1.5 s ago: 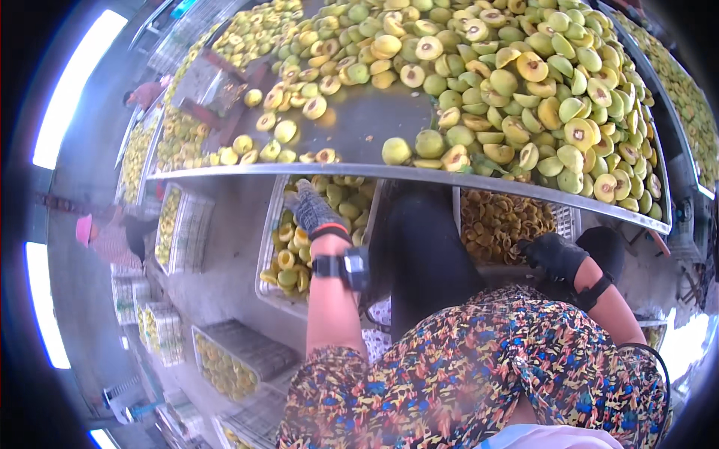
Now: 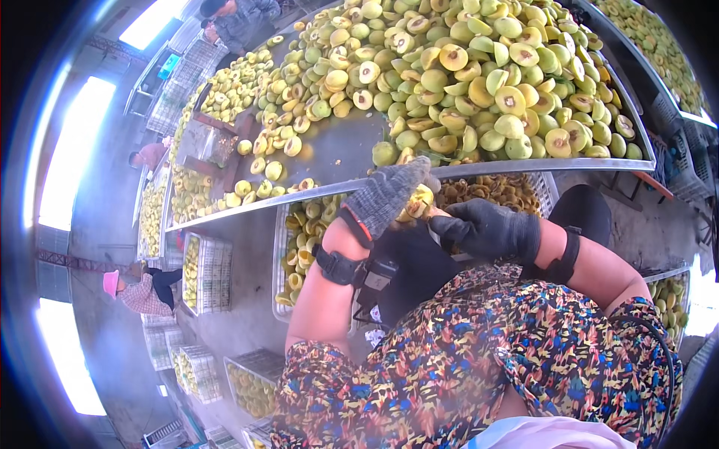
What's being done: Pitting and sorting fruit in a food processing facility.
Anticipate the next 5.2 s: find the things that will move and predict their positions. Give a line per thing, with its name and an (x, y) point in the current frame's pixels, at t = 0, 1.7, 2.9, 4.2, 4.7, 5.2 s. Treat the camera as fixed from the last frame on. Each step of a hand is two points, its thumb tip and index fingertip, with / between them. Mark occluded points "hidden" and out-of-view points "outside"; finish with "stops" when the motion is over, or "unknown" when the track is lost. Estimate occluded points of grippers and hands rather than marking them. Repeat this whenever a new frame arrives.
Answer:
wooden-handled pitting knife: (440, 213) (455, 210) hidden hidden (530, 225) (526, 214)
peach half: (418, 202) (417, 183) hidden hidden hidden hidden
left hand: (418, 185)/(425, 164) (375, 174)/(393, 162) (308, 203)/(286, 206) (354, 302)/(341, 298) (330, 284)/(316, 282) (353, 177)/(345, 163)
right hand: (436, 224)/(447, 229) (459, 230)/(440, 210) (496, 189)/(517, 216) (499, 195)/(512, 215) (507, 217)/(511, 213) (496, 223)/(514, 228)

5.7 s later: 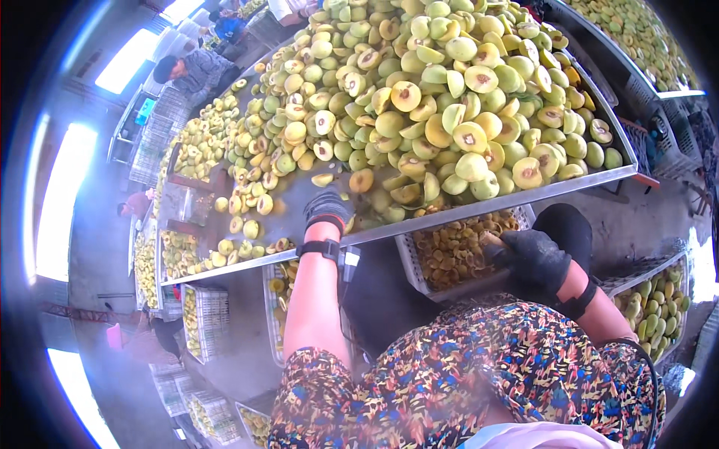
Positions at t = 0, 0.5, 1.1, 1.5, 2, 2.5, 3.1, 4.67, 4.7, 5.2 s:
wooden-handled pitting knife: (492, 240) (436, 219) (399, 256) (388, 267) (402, 290) (405, 275) (407, 260) (389, 241) (391, 241) (387, 265)
peach half: (348, 200) (343, 190) (367, 244) (369, 243) (373, 248) (296, 285) hidden hidden hidden hidden
peach half: (361, 180) (361, 180) (361, 180) (361, 180) (361, 180) (361, 180) (375, 243) hidden hidden hidden
peach half: hidden hidden (301, 212) (301, 212) (301, 212) (301, 212) (301, 212) (363, 234) (364, 235) (363, 250)
left hand: (356, 202)/(338, 188) (325, 206)/(326, 176) (318, 236)/(342, 215) (322, 236)/(351, 218) (339, 237)/(366, 237) (262, 284)/(282, 271) (327, 240)/(360, 226) (324, 220)/(343, 199) (323, 221)/(346, 200) (319, 231)/(346, 208)
right hand: (493, 253)/(504, 256) (443, 239)/(444, 243) (399, 274)/(401, 262) (391, 276)/(405, 297) (396, 273)/(405, 310) (457, 260)/(450, 256) (418, 274)/(432, 261) (391, 256)/(404, 251) (393, 257)/(405, 251) (388, 280)/(395, 298)

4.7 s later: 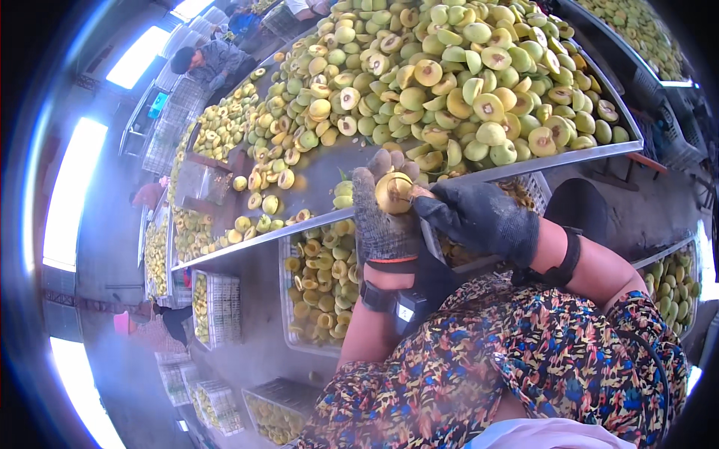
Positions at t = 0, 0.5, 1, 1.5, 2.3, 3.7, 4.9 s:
wooden-handled pitting knife: (422, 193) (419, 214) (418, 216) (413, 216) (436, 245) (472, 220) (453, 196)
peach half: (394, 192) (394, 201) (397, 199) (394, 195) (414, 212) hidden hidden
peach half: (344, 189) (344, 189) (344, 189) (344, 189) (344, 189) (336, 183) (306, 181)
left hand: (356, 172)/(378, 157) (353, 175)/(379, 160) (362, 168)/(379, 149) (365, 174)/(381, 156) (417, 184)/(433, 178) (349, 181)/(333, 166) (370, 190)/(360, 177)
right hand: (425, 206)/(435, 207) (420, 226)/(424, 252) (413, 226)/(414, 250) (414, 222)/(414, 253) (435, 223)/(446, 268) (471, 225)/(489, 230) (456, 205)/(464, 212)

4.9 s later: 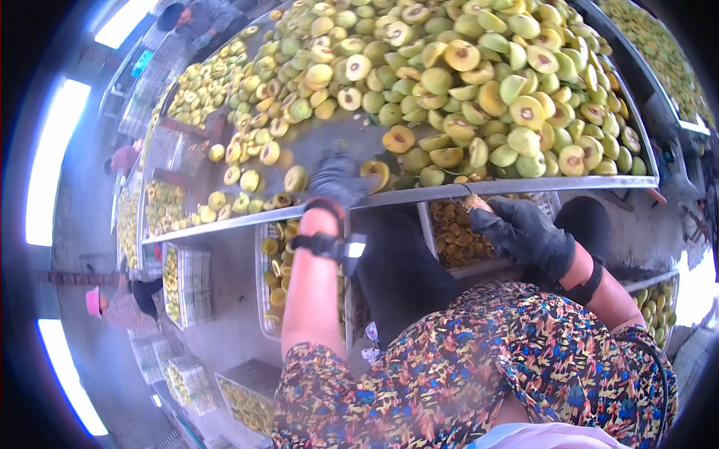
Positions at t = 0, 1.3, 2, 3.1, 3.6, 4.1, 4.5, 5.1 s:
wooden-handled pitting knife: (475, 203) (449, 230) hidden hidden (424, 187) (453, 217) (437, 234) (457, 251)
peach half: (374, 175) (433, 210) hidden hidden hidden hidden hidden hidden
peach half: (249, 181) (249, 181) (249, 181) hidden (379, 191) (422, 199) (410, 205) (434, 207)
left hand: (368, 175)/(357, 158) (394, 179)/(423, 171) (290, 254)/(279, 247) (269, 180)/(261, 169) (335, 173)/(355, 154) (406, 172)/(414, 165) (383, 180)/(396, 171) (437, 193)/(432, 175)
right hand: (480, 217)/(481, 221) (448, 242)/(451, 255) (509, 251)/(504, 244) (478, 245)/(476, 235) (434, 208)/(438, 208) (455, 232)/(449, 246) (438, 248)/(431, 264) (457, 235)/(452, 274)

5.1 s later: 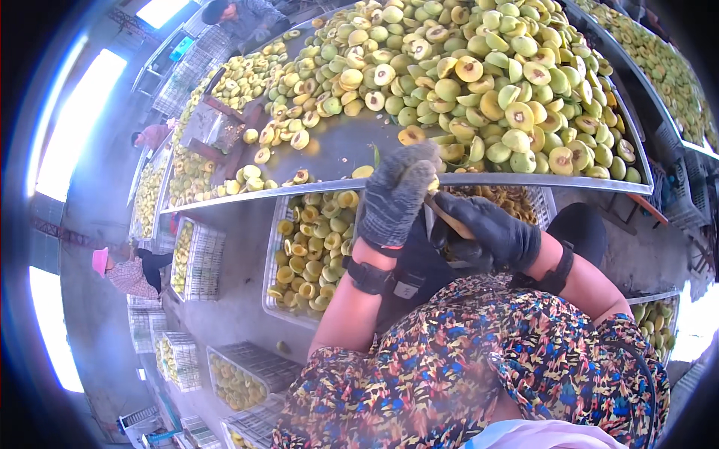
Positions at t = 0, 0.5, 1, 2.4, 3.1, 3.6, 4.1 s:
wooden-handled pitting knife: (447, 217) (451, 227) hidden (446, 178) (452, 216) hidden hidden
peach half: (431, 183) (425, 196) (279, 223) hidden hidden hidden hidden
peach half: (411, 136) (411, 136) (411, 136) (426, 165) (438, 180) hidden hidden
left hand: (431, 164)/(430, 151) (411, 168)/(433, 168) (285, 211)/(286, 204) (401, 151)/(417, 138) (414, 156)/(428, 154) (324, 214)/(312, 207) (406, 133)/(396, 109)
right hand: (446, 200)/(442, 240) (451, 207)/(453, 251) (512, 258)/(513, 246) (447, 190)/(442, 183) (449, 218)/(440, 234) (496, 237)/(495, 232) (486, 224)/(490, 232)

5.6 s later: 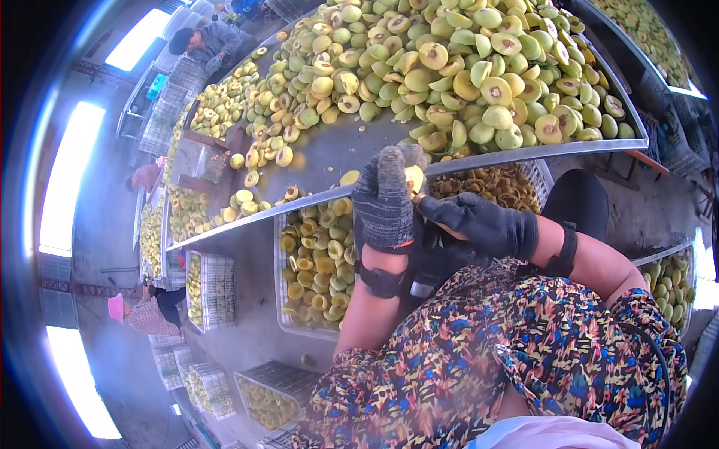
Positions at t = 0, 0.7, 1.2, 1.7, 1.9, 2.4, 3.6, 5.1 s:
wooden-handled pitting knife: (436, 219) hidden hidden (425, 158) (433, 171) (426, 191) hidden (460, 213)
peach half: hidden hidden hidden (399, 155) (406, 166) (412, 178) hidden hidden
left hand: (393, 154)/(409, 153) (302, 225)/(304, 223) (383, 121)/(364, 105) (413, 164)/(398, 139) (385, 153)/(398, 142) (389, 153)/(406, 154) (354, 186)/(340, 172) (422, 165)/(440, 168)
right hand: (436, 204)/(433, 238) (488, 212)/(495, 213) (478, 209)/(489, 217) (431, 169)/(427, 192) (429, 181)/(424, 187) (431, 197)/(437, 234) (475, 196)/(478, 220) (446, 209)/(433, 227)

